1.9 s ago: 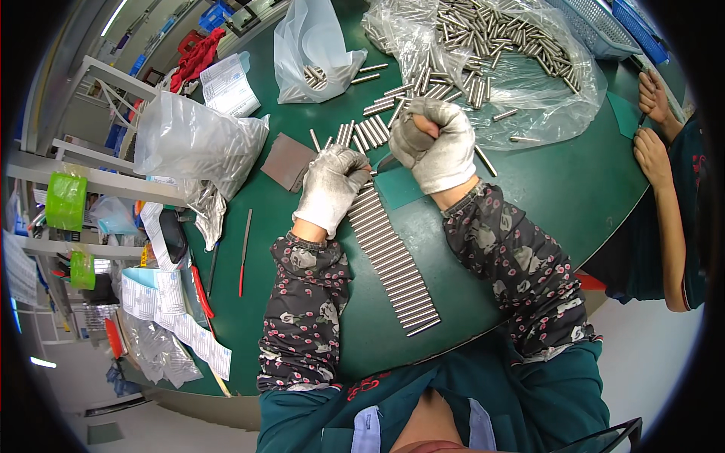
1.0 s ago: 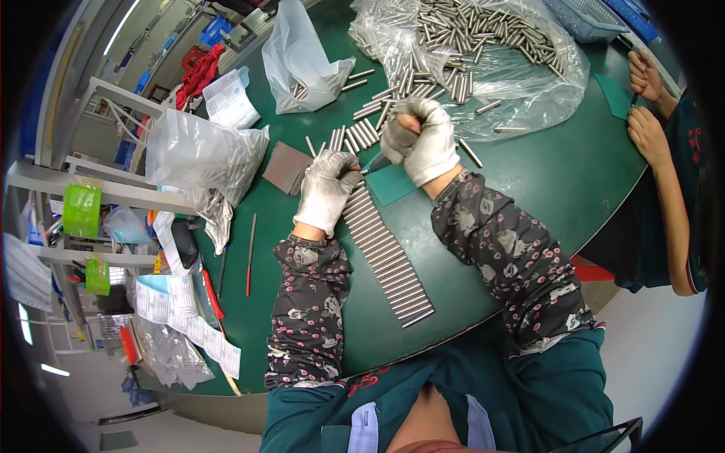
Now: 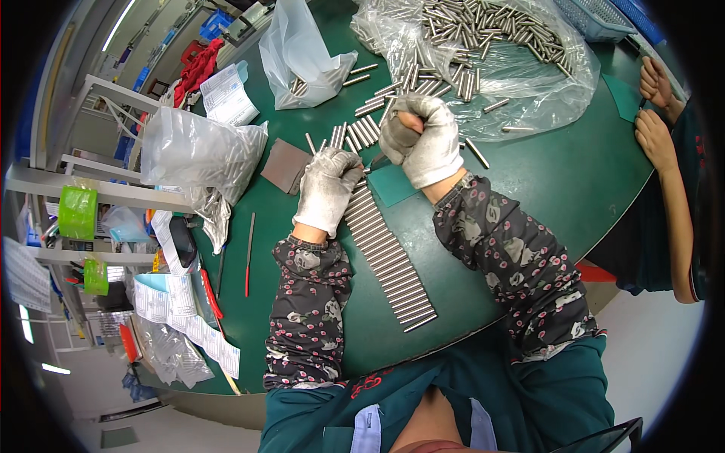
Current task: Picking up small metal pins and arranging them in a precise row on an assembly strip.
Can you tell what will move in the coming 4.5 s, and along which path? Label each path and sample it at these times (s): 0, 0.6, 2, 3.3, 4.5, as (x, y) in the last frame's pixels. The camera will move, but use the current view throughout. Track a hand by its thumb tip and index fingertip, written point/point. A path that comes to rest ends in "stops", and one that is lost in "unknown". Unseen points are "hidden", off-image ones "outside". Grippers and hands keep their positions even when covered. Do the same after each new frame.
dark pointed deburring tool: (377, 160) (377, 160) (394, 175) (378, 172) (381, 174)
right hand: (412, 95)/(421, 129) (399, 108)/(406, 140) (412, 116)/(416, 151) (405, 116)/(411, 151) (405, 117)/(414, 154)

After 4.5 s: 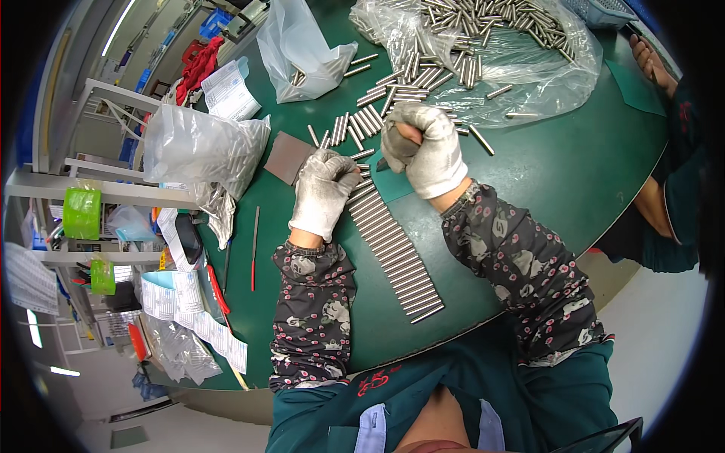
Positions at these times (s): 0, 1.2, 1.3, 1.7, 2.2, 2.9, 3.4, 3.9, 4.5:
right hand: (407, 105)/(418, 143) (408, 106)/(416, 143) (409, 105)/(418, 143) (409, 106)/(422, 145) (409, 107)/(423, 145) (365, 141)/(353, 149) (405, 111)/(419, 146) (408, 110)/(418, 145) (411, 113)/(412, 147)

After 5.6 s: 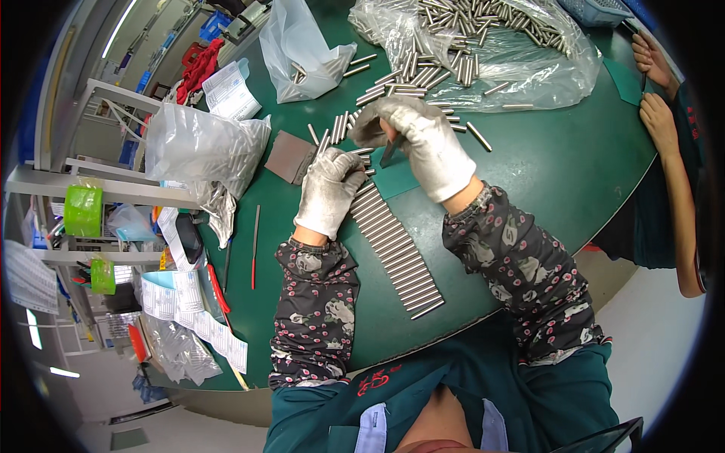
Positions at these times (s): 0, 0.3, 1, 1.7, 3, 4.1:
right hand: (377, 112)/(374, 126) (393, 90)/(390, 127) (401, 102)/(404, 136) (402, 101)/(409, 139) (408, 98)/(411, 134) (356, 146)/(341, 149)

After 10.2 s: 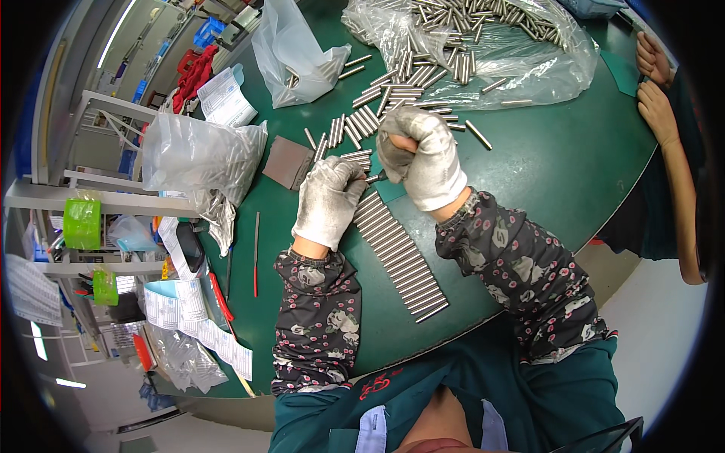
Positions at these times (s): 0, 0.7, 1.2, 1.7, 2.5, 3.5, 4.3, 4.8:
small steel pin: (367, 198) (367, 198) (367, 198) (367, 198) (367, 198) (367, 198) (369, 196) (370, 183)
right hand: (401, 115)/(406, 152) (408, 107)/(409, 146) (419, 102)/(416, 143) (417, 105)/(411, 143) (394, 114)/(391, 152) (415, 102)/(410, 138) (407, 104)/(407, 142) (413, 102)/(410, 138)

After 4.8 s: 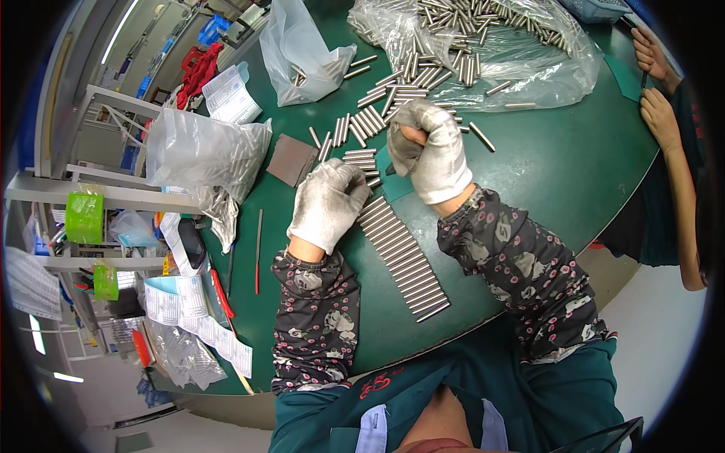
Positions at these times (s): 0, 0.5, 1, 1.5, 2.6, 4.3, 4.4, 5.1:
left hand: (364, 193)/(360, 184) (367, 187)/(366, 178) (368, 187)/(367, 178) (370, 187)/(369, 176) stops
right hand: (418, 103)/(414, 139) (416, 107)/(415, 142) (416, 108)/(414, 144) (375, 149)/(365, 163) (415, 111)/(415, 147) (421, 105)/(425, 145) stops

